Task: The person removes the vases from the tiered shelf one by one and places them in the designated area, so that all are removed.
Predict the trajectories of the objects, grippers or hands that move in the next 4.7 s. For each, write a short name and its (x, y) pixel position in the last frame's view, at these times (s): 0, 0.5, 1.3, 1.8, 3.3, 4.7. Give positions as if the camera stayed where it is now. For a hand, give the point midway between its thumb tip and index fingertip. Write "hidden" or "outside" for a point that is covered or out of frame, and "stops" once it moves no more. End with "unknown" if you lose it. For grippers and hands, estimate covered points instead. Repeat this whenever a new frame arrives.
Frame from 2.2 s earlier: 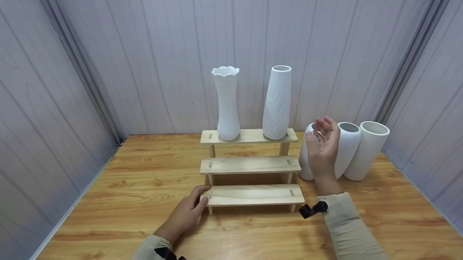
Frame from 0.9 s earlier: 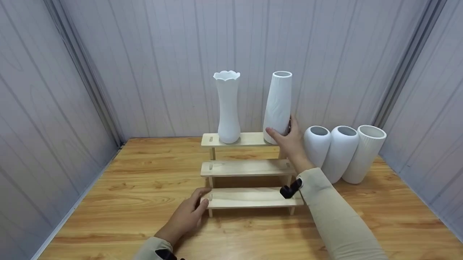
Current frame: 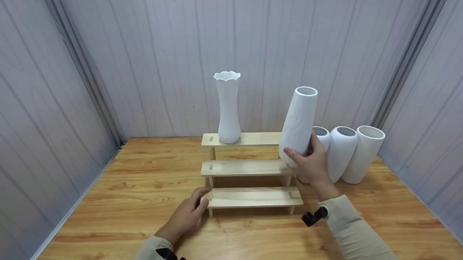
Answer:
white tapered textured vase: (298, 127) (312, 142) (324, 161) (323, 170) stops
right hand: (291, 137) (306, 151) (317, 169) (317, 175) (319, 178) (330, 144)

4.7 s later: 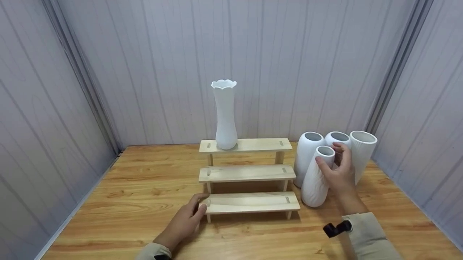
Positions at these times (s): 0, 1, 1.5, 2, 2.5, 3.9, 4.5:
right hand: (324, 149) (298, 142) (274, 148) (258, 146) (252, 147) (233, 130) (226, 126)

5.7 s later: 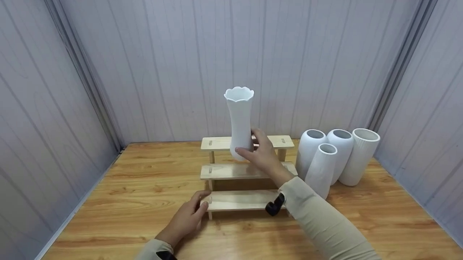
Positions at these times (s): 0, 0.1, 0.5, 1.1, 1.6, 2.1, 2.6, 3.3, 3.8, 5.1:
white vase with scalloped rim: (241, 125) (242, 127) (246, 138) (256, 151) (268, 160) (280, 167) (292, 175) (312, 183) (324, 187) (345, 187)
right hand: (238, 137) (239, 140) (242, 150) (253, 163) (264, 172) (276, 178) (287, 186) (306, 194) (319, 195) (341, 194)

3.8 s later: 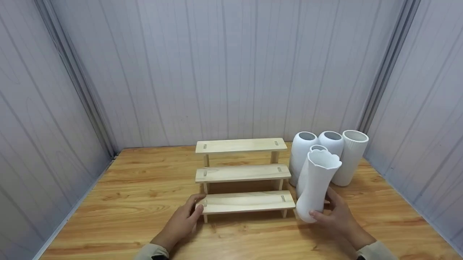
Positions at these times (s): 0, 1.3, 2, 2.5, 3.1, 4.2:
white vase with scalloped rim: (316, 187) (337, 187) (336, 183) (338, 179) (338, 176) (336, 174)
right hand: (311, 195) (333, 194) (333, 190) (333, 187) (331, 184) (333, 182)

